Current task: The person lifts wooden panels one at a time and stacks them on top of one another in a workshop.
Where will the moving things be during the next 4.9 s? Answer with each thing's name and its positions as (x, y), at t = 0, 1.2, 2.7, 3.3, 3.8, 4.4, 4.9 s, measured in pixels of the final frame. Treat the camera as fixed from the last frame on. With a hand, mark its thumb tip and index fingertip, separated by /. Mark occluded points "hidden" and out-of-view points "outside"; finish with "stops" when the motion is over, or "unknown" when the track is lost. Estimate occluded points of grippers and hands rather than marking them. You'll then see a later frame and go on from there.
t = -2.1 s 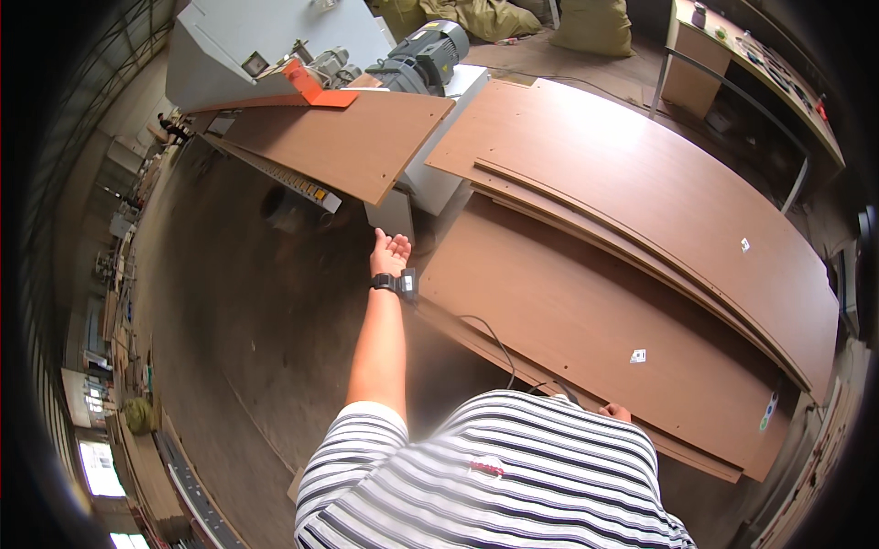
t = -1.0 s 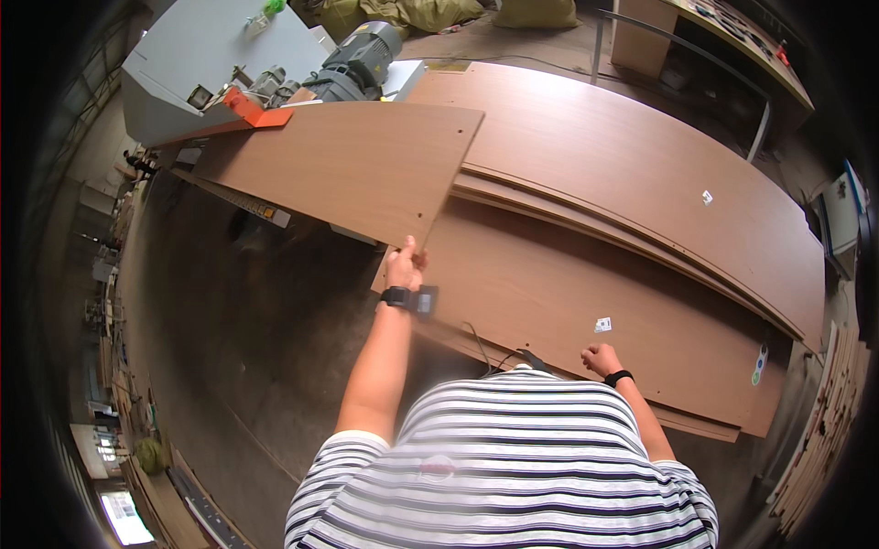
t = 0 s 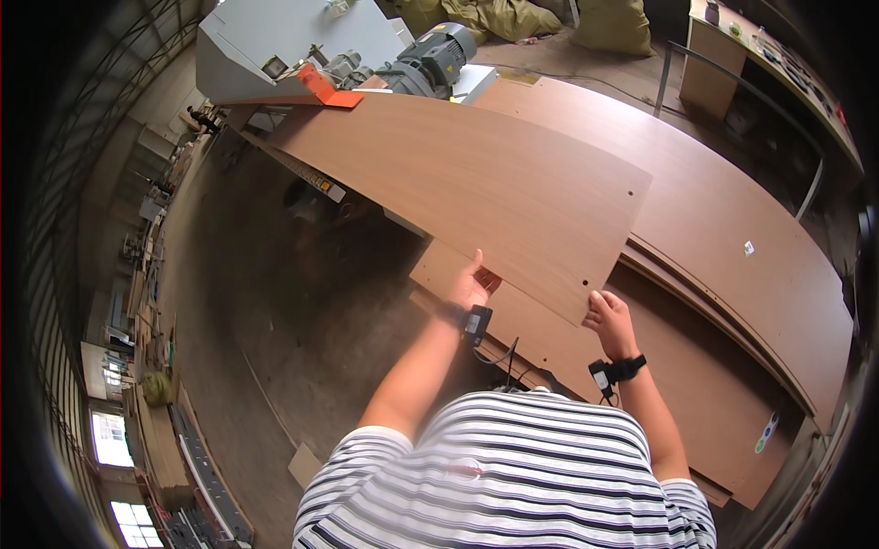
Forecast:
long brown wooden panel: (446, 178) (500, 207) (588, 353) (646, 379) (600, 332) stops
left hand: (480, 248)/(488, 253) (377, 195)/(391, 200) (418, 255)/(429, 258) (526, 332)/(523, 344) (495, 349)/(498, 350) (425, 331)/(428, 332) (463, 355)/(466, 357)
right hand: (594, 293)/(590, 300) (615, 329)/(609, 315) (643, 472)/(643, 467) (720, 469)/(716, 470) (671, 455)/(670, 454) (603, 381)/(601, 381) (619, 399)/(622, 398)

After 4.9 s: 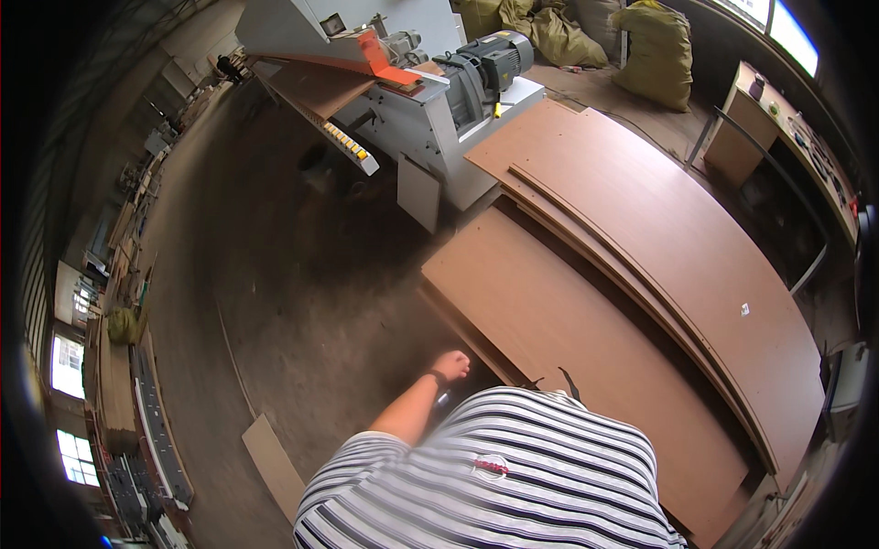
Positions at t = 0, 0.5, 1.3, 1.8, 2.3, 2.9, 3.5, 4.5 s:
left hand: (466, 357)/(468, 359) (469, 369)/(469, 371) (470, 365)/(470, 367) (469, 366)/(468, 368) (468, 367)/(469, 370) (470, 367)/(468, 371) (458, 359)/(461, 363) (427, 250)/(435, 254)
right hand: (607, 425)/(609, 424) (610, 417)/(609, 418) (603, 424)/(603, 423) (604, 424)/(604, 424) (603, 425)/(603, 424) (603, 427)/(603, 425) (606, 406)/(603, 407) (572, 373)/(567, 366)

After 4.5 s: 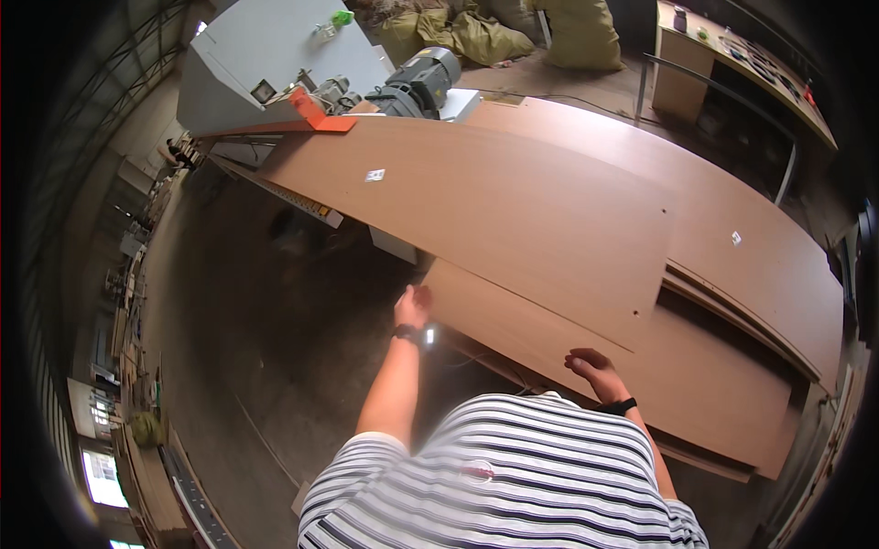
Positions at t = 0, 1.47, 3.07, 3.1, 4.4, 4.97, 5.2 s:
long brown wooden panel with white label: (460, 196) (530, 217) (691, 360) (690, 361) (649, 335) (638, 331) (605, 330)
left hand: (409, 283)/(418, 285) (403, 226)/(416, 229) (525, 351)/(525, 359) (527, 355)/(527, 364) (457, 422)/(460, 425) (475, 406)/(477, 409) (477, 398)/(479, 400)
right hand: (579, 359)/(574, 353) (662, 364)/(659, 356) (727, 460)/(725, 459) (726, 460)/(723, 458) (630, 322)/(646, 301) (634, 348)/(645, 326) (630, 402)/(637, 391)

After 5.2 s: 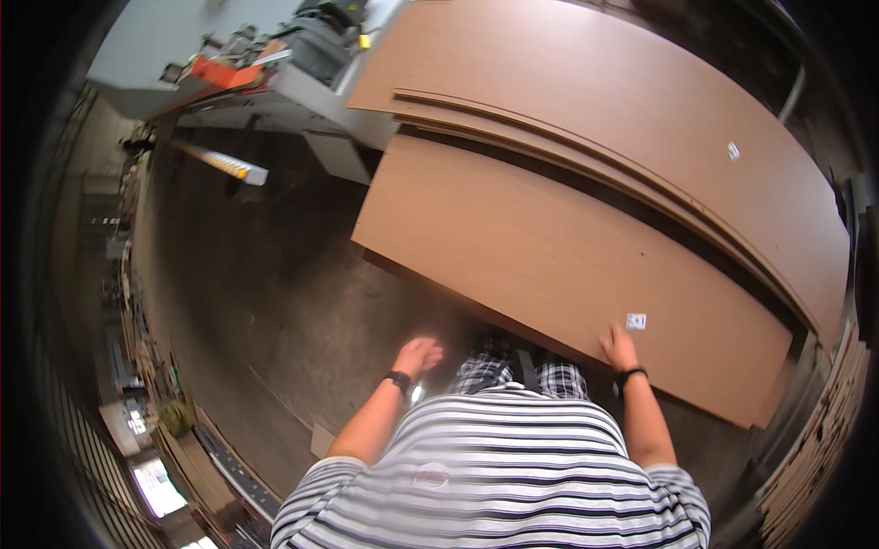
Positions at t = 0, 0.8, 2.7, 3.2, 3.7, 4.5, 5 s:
left hand: (429, 339)/(434, 339) (413, 323)/(418, 321) (419, 319)/(424, 320) stops
right hand: (604, 336)/(612, 323) (608, 309)/(611, 306) unknown

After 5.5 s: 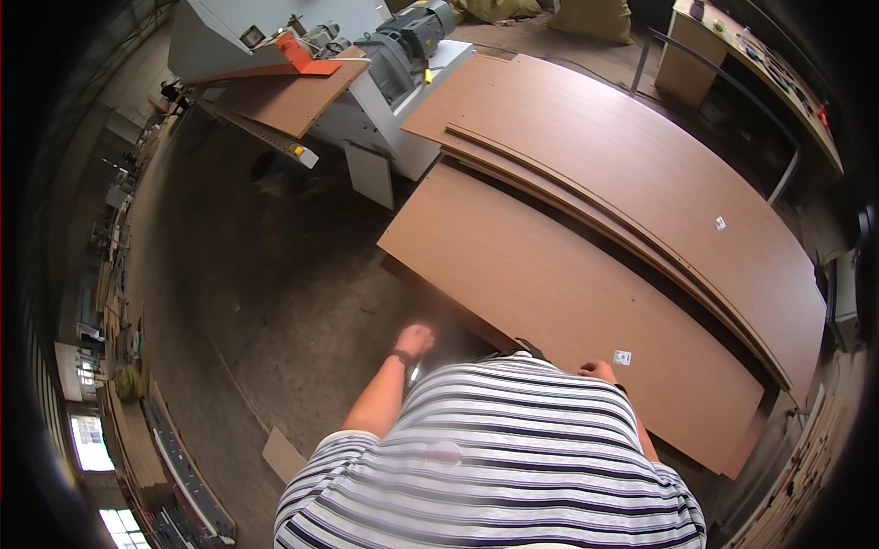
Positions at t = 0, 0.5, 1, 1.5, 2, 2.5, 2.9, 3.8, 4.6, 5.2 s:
long brown wooden panel with drilled holes: (275, 99) (275, 99) (275, 99) (275, 99) (275, 99) (275, 99) (275, 99) (413, 115) (528, 178) (627, 292)
left hand: (426, 326)/(430, 330) (415, 297)/(418, 298) (423, 302)/(427, 306) (419, 319)/(424, 323) (412, 324)/(416, 325) (404, 327)/(409, 327) (406, 312)/(410, 314) (368, 196)/(384, 201) (363, 170)/(377, 172) (396, 217)/(410, 221)
right hand: (582, 368)/(584, 366) (582, 369)/(585, 368) (580, 360)/(583, 360) (577, 354)/(579, 354) (551, 310)/(550, 313) (527, 285)/(521, 282) (526, 288)/(523, 281) (574, 267)/(565, 257) (668, 372)/(665, 363) (661, 449)/(652, 440)

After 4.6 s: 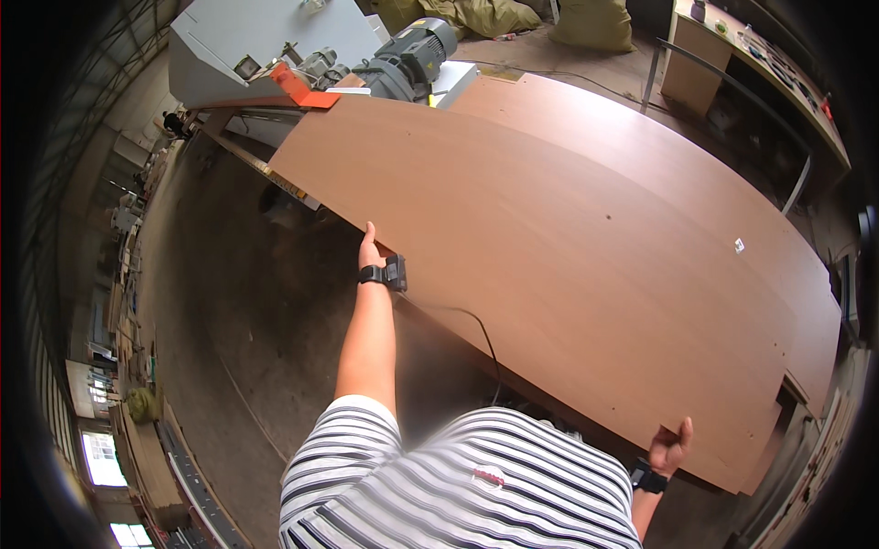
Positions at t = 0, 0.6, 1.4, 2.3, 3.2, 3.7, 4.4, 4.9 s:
long brown wooden panel with drilled holes: (556, 261) (642, 354) (675, 382) (597, 358) stops
left hand: (369, 218)/(384, 218) (408, 270)/(422, 272) (504, 341)/(504, 346) (474, 367)/(476, 368) (441, 371)/(445, 372) (441, 372)/(443, 373) (446, 373)/(448, 375) (446, 376)/(449, 377)
right hand: (689, 420)/(686, 410) (679, 484)/(671, 475) (715, 467)/(711, 467) (624, 375)/(622, 376) (617, 376)/(619, 376) (612, 396)/(612, 395) (611, 400)/(611, 400) (610, 403)/(611, 404)

